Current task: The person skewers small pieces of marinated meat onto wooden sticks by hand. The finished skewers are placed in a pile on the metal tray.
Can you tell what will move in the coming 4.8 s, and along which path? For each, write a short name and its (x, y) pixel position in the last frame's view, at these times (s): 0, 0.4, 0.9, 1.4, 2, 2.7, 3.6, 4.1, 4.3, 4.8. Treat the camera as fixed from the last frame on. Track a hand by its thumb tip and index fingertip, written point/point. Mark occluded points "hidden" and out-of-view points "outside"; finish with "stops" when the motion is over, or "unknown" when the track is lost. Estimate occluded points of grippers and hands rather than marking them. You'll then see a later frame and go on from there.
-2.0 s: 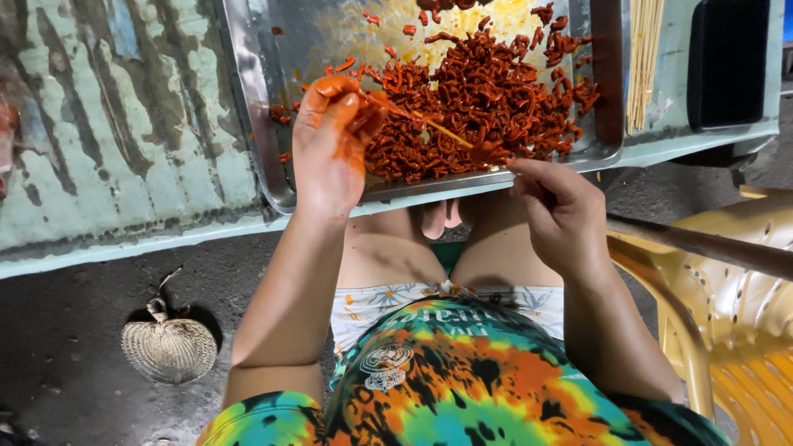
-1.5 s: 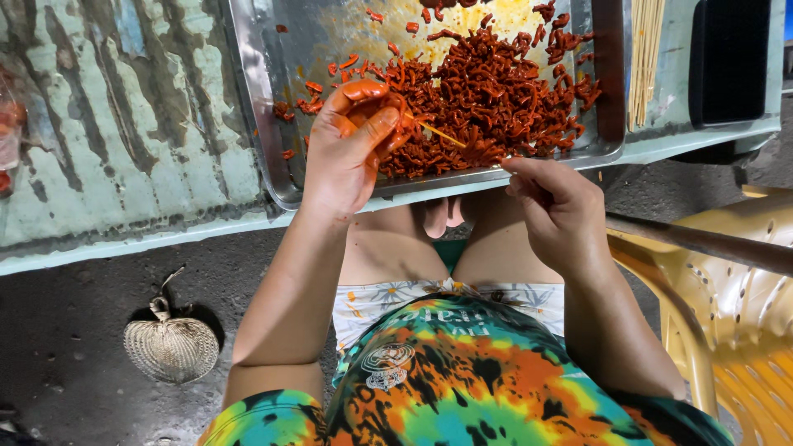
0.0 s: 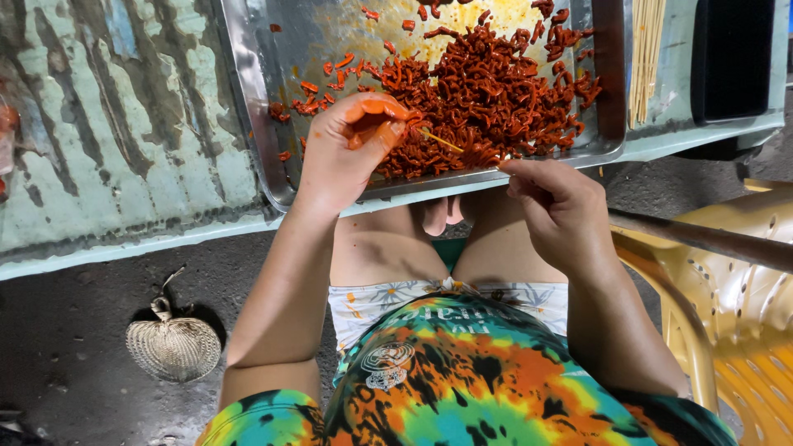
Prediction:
wooden skewer with meat: (461, 150) (449, 146) (448, 136) (433, 118) (489, 107) (501, 113) (493, 116) (461, 146) stops
red marinated meat strip: (411, 123) (434, 139) (448, 134) (428, 114) hidden hidden hidden hidden hidden hidden
red marinated meat strip: hidden hidden hidden hidden hidden (379, 114) (393, 109) (409, 114) (412, 114) (424, 126)
left hand: (399, 129)/(401, 118) (428, 142)/(430, 126) (454, 143)/(445, 94) (451, 130)/(440, 89) (426, 136)/(429, 129) (374, 114)/(374, 100) (394, 112)/(391, 104) (400, 116)/(402, 102) (397, 118)/(400, 104) (415, 128)/(418, 113)
right hand: (524, 187)/(510, 165) (510, 188)/(497, 165) (504, 177)/(496, 157) (480, 157)/(478, 151) (523, 151)/(523, 146) (532, 161)/(527, 151) (533, 162)/(531, 147) (514, 182)/(508, 165) stops

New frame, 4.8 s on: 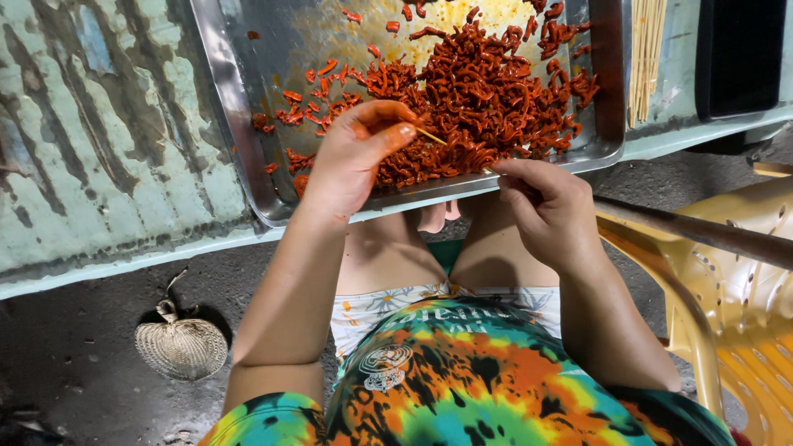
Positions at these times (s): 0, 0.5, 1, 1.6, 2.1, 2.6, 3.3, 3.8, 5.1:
wooden skewer with meat: (454, 147) (454, 137) (435, 135) (549, 79) (507, 105) (490, 119) (464, 139) (471, 132) (456, 141)
red marinated meat strip: (415, 129) (450, 134) (431, 127) hidden hidden hidden hidden hidden hidden
red marinated meat strip: hidden hidden hidden hidden (439, 78) (429, 85) (426, 103) (420, 98) (447, 135)
left hand: (405, 132)/(409, 115) (437, 137)/(438, 122) (439, 135)/(427, 96) (482, 79)/(477, 64) (426, 83)/(429, 69) (413, 98)/(418, 70) (412, 100)/(413, 77) (407, 92)/(399, 78) (440, 132)/(442, 118)
right hand: (508, 185)/(501, 165) (500, 175)/(496, 159) (485, 170)/(482, 161) (581, 138)/(581, 127) (552, 153)/(548, 142) (541, 163)/(540, 149) (519, 177)/(517, 163) (527, 173)/(526, 159) (506, 177)/(506, 165)

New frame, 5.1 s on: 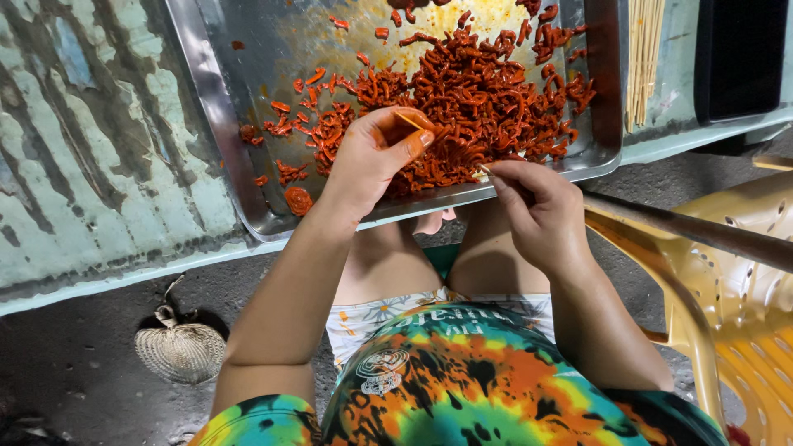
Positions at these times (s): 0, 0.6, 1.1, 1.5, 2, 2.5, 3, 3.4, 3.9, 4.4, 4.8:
wooden skewer with meat: (446, 145) (545, 93) (535, 100) (525, 100) (514, 105) (515, 106) (506, 110) (499, 120) (499, 124) (499, 120) (521, 103)
left hand: (429, 136)/(431, 123) (491, 113)/(491, 45) (427, 73)/(419, 48) (408, 135)/(442, 114) (410, 140)/(417, 118) (364, 84)/(358, 71) (356, 123)/(360, 106) (375, 129)/(364, 128) (365, 118)/(359, 91) (448, 114)/(452, 77) (422, 91)/(428, 68)
right hand: (497, 180)/(497, 169) (588, 151)/(589, 138) (579, 152)/(579, 142) (567, 150)/(567, 138) (559, 152)/(558, 140) (560, 153)/(558, 140) (552, 156)/(551, 144) (549, 157)/(550, 155) (545, 159)/(544, 154) (549, 159)/(549, 151) (565, 148)/(567, 142)

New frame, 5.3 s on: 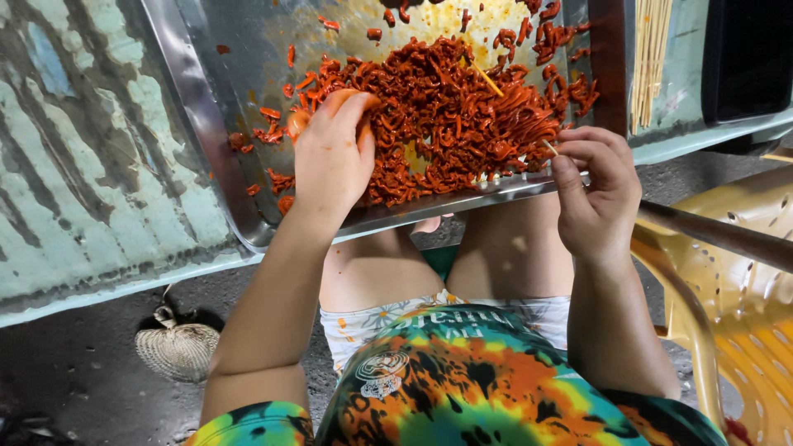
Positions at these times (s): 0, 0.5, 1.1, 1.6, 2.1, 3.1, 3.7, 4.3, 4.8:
wooden skewer with meat: (515, 110) (508, 110) (486, 129) (504, 120) (469, 140) (455, 148) (449, 141) (590, 78) (574, 89)
red marinated meat strip: hidden hidden hidden hidden (408, 124) (438, 135) (447, 136) hidden hidden
left hand: (363, 131)/(371, 100) (375, 130)/(379, 115) (401, 122)/(401, 108) (452, 129)/(442, 122) (401, 125)/(401, 111) (426, 139)/(430, 124) (441, 138)/(441, 125) (508, 145)/(547, 96) (469, 61)/(476, 16)
right hand: (558, 157)/(560, 149) (553, 159)/(555, 151) (539, 174)/(540, 168) (551, 164)/(552, 159) (524, 177)/(524, 171) (510, 179)/(513, 174) (497, 185)/(494, 174) (612, 143)/(610, 140) (600, 148)/(598, 143)

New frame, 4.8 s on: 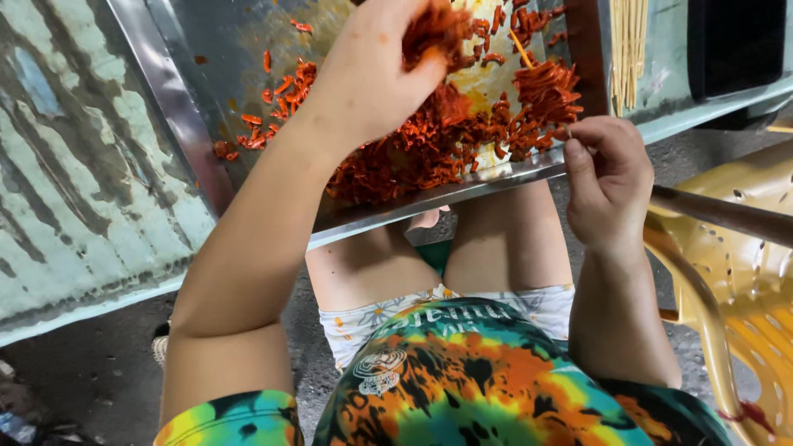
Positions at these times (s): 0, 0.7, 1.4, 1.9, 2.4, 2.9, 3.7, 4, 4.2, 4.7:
wooden skewer with meat: (543, 84) (541, 83) (504, 110) (447, 136) (440, 139) (434, 143) (434, 148) (434, 146) (430, 149) (434, 144)
red marinated meat strip: hidden hidden (396, 67) (383, 115) (377, 121) (376, 114) (377, 115) (379, 114) (382, 118) (388, 115)
left hand: (433, 63)/(435, 18) (398, 74)/(389, 60) (381, 75)/(383, 60) (365, 124)/(371, 105) (386, 128)/(375, 115) (373, 114)/(376, 104) (364, 119)/(359, 95) (372, 121)/(358, 99) (377, 124)/(362, 102) (366, 121)/(365, 102)
right hand: (573, 141)/(570, 137) (574, 146)/(572, 136) (544, 155)/(542, 145) (502, 178)/(499, 166) (496, 180)/(494, 166) (492, 182)/(488, 168) (495, 182)/(493, 170) (494, 183)/(491, 170) (489, 185)/(486, 173) (496, 181)/(494, 168)

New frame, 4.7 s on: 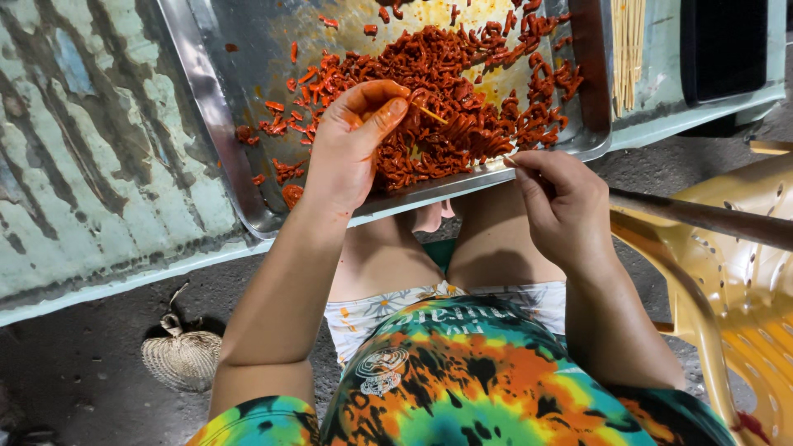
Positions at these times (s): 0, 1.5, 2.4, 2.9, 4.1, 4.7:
red marinated meat strip: (418, 102) (400, 106) (417, 107) (415, 118) (443, 122) hidden
left hand: (396, 107)/(396, 88) (379, 105)/(365, 67) (404, 118)/(387, 90) (397, 113)/(400, 99) (424, 131)/(435, 103) (421, 139)/(422, 129)
right hand: (521, 169)/(519, 157) (517, 176)/(514, 164) (514, 173)/(512, 161) stops

